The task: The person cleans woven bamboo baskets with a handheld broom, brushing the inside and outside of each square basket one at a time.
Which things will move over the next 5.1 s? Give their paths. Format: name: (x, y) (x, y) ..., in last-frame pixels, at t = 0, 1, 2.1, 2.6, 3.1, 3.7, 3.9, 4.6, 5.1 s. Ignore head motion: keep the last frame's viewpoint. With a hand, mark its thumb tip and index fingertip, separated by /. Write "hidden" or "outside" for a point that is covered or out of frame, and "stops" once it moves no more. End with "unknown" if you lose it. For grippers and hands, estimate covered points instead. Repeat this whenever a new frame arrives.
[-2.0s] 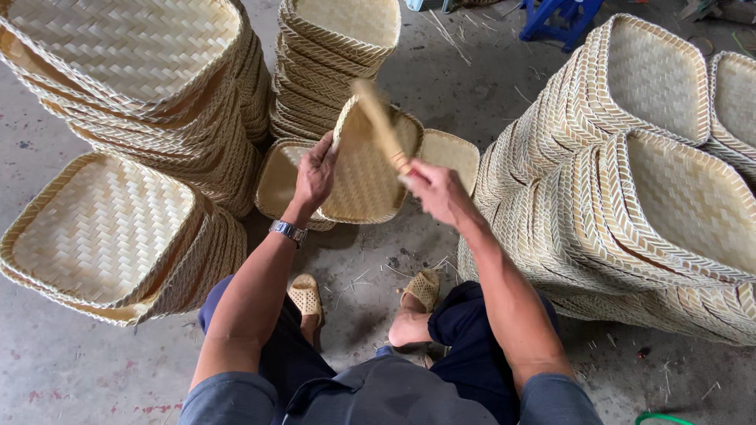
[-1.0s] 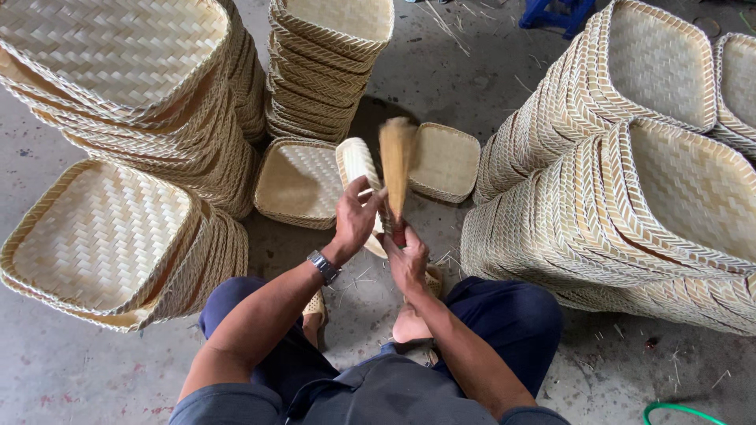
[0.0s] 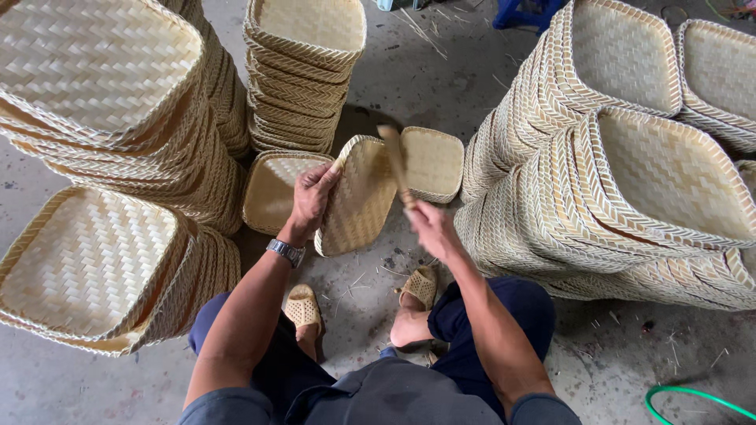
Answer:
straw hand broom with red handle: (398, 169) (394, 193) (446, 127) (487, 124) (419, 175) (422, 198) (420, 205) (448, 179) (443, 179)
square woven bamboo basket: (357, 196) (335, 163) (365, 162) (402, 157) (392, 144) (415, 152) (416, 153) (427, 155) (427, 155)
left hand: (339, 172)/(346, 164) (284, 147)/(294, 137) (400, 228)/(401, 200) (357, 204)/(354, 200) (352, 171)/(351, 166) (376, 164)/(375, 160) (380, 164)/(379, 160) (380, 130)/(376, 119) (317, 49)/(324, 50)
right hand: (411, 217)/(408, 218) (426, 223)/(418, 220) (421, 186)/(427, 198) (458, 180)/(464, 190) (431, 224)/(446, 223) (451, 238)/(456, 219) (455, 248)/(461, 226) (464, 225)/(474, 209) (457, 224)/(463, 218)

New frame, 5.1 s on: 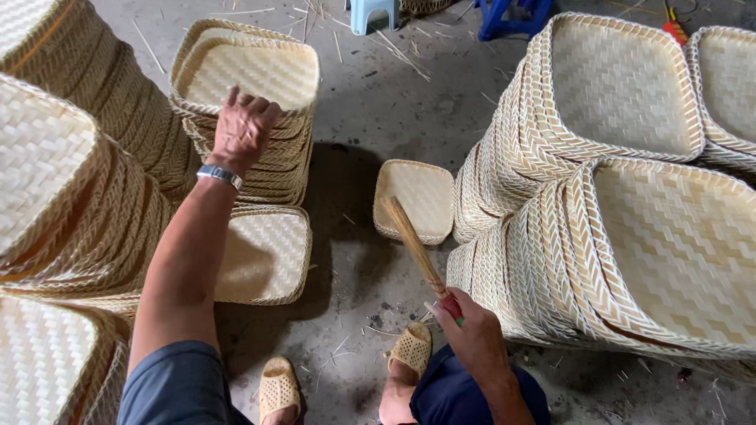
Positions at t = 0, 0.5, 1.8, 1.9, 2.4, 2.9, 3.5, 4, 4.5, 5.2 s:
straw hand broom with red handle: (417, 251) (471, 224) (319, 187) (334, 183) (392, 151) (393, 200) (316, 237) (339, 241) (394, 229) (350, 252)
square woven bamboo basket: (248, 73) (354, 229) (259, 234) (254, 224) (276, 230) (303, 279) (298, 304) (298, 286) (256, 266) (242, 254)
left hand: (267, 113)/(274, 112) (350, 332)/(368, 312) (188, 244)/(200, 216) (182, 242)/(196, 213) (194, 240)/(212, 219) (274, 253)/(261, 223) (305, 281)/(310, 261) (279, 265)/(289, 243) (219, 247)/(228, 222) (214, 246)/(218, 228)
right hand: (436, 309)/(445, 298) (427, 287)/(430, 288) (365, 235)/(370, 213) (372, 229)/(382, 215) (380, 235)/(402, 238) (360, 282)/(372, 272) (348, 305)/(367, 268) (378, 297)/(376, 276) (421, 283)/(420, 263) (373, 279)/(383, 292)

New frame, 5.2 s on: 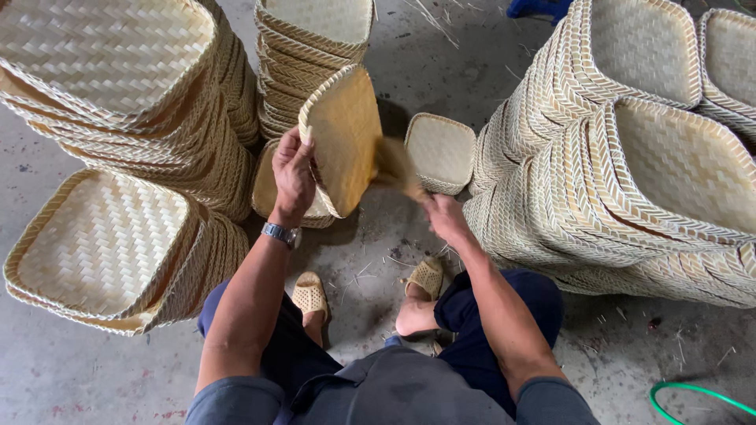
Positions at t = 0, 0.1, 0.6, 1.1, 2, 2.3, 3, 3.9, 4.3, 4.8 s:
straw hand broom with red handle: (402, 174) (440, 166) (488, 135) (513, 129) (435, 181) (429, 189) (426, 195) (459, 171) (485, 148) (480, 152)
square woven bamboo basket: (343, 139) (348, 145) (397, 158) (426, 160) (431, 139) (429, 147) (429, 150) (442, 151) stops
square woven bamboo basket: (317, 14) (317, 14) (317, 14) (317, 14) (317, 14) (317, 14) (317, 14) (315, 5) (374, 89) (396, 183)
left hand: (308, 139)/(311, 126) (329, 146)/(331, 133) (412, 243)/(427, 218) (361, 190)/(363, 189) (390, 151)/(390, 150) (389, 157)/(387, 158) (387, 161)/(384, 161) (328, 51)/(332, 55) (382, 158)/(395, 156) (377, 209)/(363, 166)
right hand: (419, 197)/(424, 212) (442, 196)/(439, 204) (445, 192)/(455, 194) (477, 184)/(485, 189) (462, 228)/(470, 212) (462, 237)/(469, 216) (461, 243)/(470, 219) (467, 216)/(474, 212) (462, 201)/(462, 205) (446, 212)/(454, 215)

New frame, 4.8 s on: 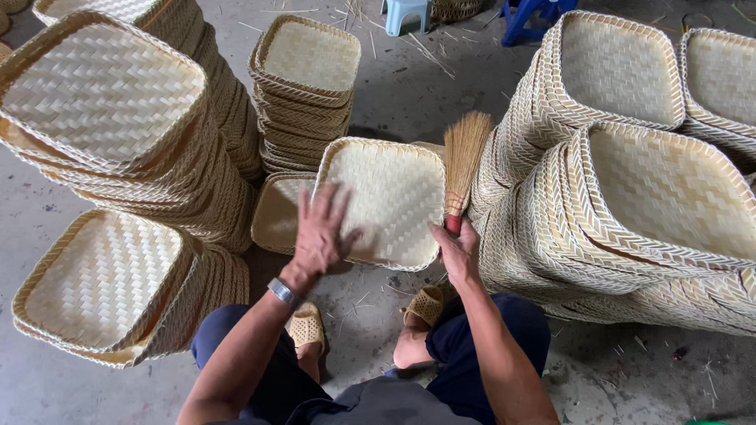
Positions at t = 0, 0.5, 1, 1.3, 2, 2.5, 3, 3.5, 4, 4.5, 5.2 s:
straw hand broom with red handle: (462, 169) (410, 152) (363, 165) (321, 224) (463, 129) (364, 193) (438, 187) (342, 207) (346, 226) (391, 177) (417, 189)
square woven bamboo basket: (380, 203) (361, 188) (326, 175) (308, 157) (359, 206) (352, 232) (338, 192) (330, 159) (322, 159) (320, 153) (309, 155)
left hand: (365, 228)/(349, 189) (300, 180)/(309, 172) (275, 170)/(281, 156) (268, 169)/(269, 152) (308, 172)/(293, 156) (349, 211)/(347, 195) (317, 203)/(320, 173) (314, 190)/(314, 163) (284, 171)/(275, 139) (286, 176)/(277, 146) (290, 175)/(280, 149)
right hand: (433, 227)/(442, 230) (425, 204)/(435, 188) (408, 188)/(407, 181) (356, 237)/(354, 239) (417, 191)/(430, 183) (360, 253)/(371, 238) (453, 221)/(453, 213) (375, 244)/(362, 230) (390, 255)/(378, 246) (407, 220)/(402, 207) (418, 226)/(417, 221)

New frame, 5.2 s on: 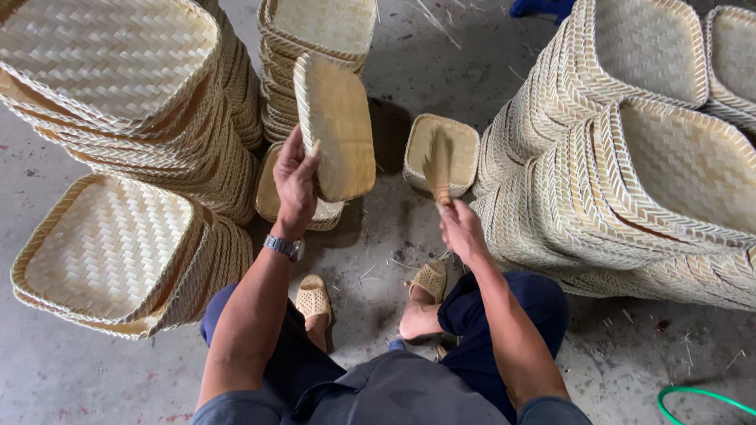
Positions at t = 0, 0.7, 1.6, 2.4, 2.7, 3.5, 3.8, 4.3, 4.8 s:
straw hand broom with red handle: (439, 169) (495, 117) (419, 150) (443, 161) (458, 156) (443, 163) (497, 139) (484, 154) (480, 147)
square woven bamboo basket: (337, 128) (407, 176) (417, 145) (437, 145) (448, 151) stops
square woven bamboo basket: (320, 20) (320, 20) (320, 20) (320, 20) (320, 20) (321, 21) (366, 69) (406, 179) (403, 172)
left hand: (315, 148)/(304, 120) (374, 199)/(353, 165) (359, 166)/(358, 168) (388, 162)/(383, 161) (389, 151)/(382, 148) (341, 59)/(345, 63) (381, 163)/(405, 147) (414, 242)/(419, 208) (344, 154)/(355, 161)
right hand: (440, 207)/(436, 201) (465, 175)/(472, 180) (438, 203)/(455, 202) (469, 208)/(480, 196) (470, 203)/(480, 196) (456, 208)/(467, 205) (474, 191)/(474, 198) (457, 211)/(467, 211) (460, 205)/(469, 205)

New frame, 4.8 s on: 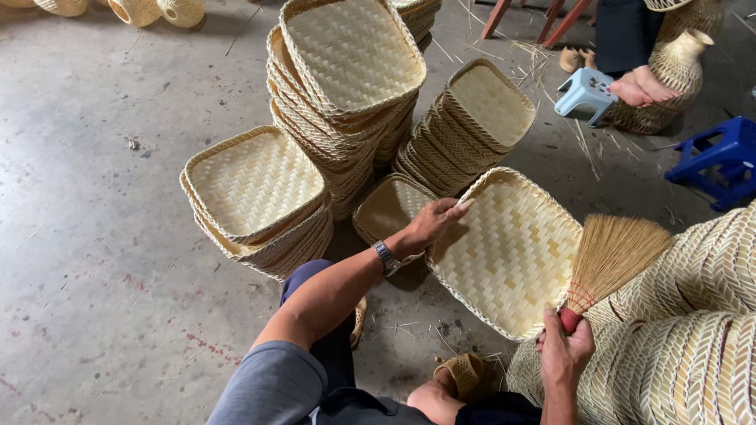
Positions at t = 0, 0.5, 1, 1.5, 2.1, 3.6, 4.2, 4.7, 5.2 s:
straw hand broom with red handle: (600, 269) (521, 216) (465, 256) (446, 266) (452, 227) (521, 216) (485, 247) (449, 261) (580, 219)
square woven bamboo basket: (510, 250) (501, 222) (500, 192) (488, 187) (494, 205) (480, 246) (487, 209) (471, 186) (500, 211)
left hand: (465, 206)/(467, 216) (462, 192)/(462, 190) (451, 183)/(453, 176) (441, 187)/(445, 174) (444, 194)/(450, 183) (467, 234)/(481, 219) (451, 200)/(462, 193) (445, 184)/(452, 164) (481, 232)/(487, 209)
right hand: (548, 311)/(557, 316) (518, 264)/(512, 253) (484, 298)/(485, 282) (465, 300)/(464, 285) (468, 275)/(469, 272) (539, 288)/(547, 264) (513, 301)/(503, 279) (473, 310)/(467, 291) (528, 269)/(533, 266)

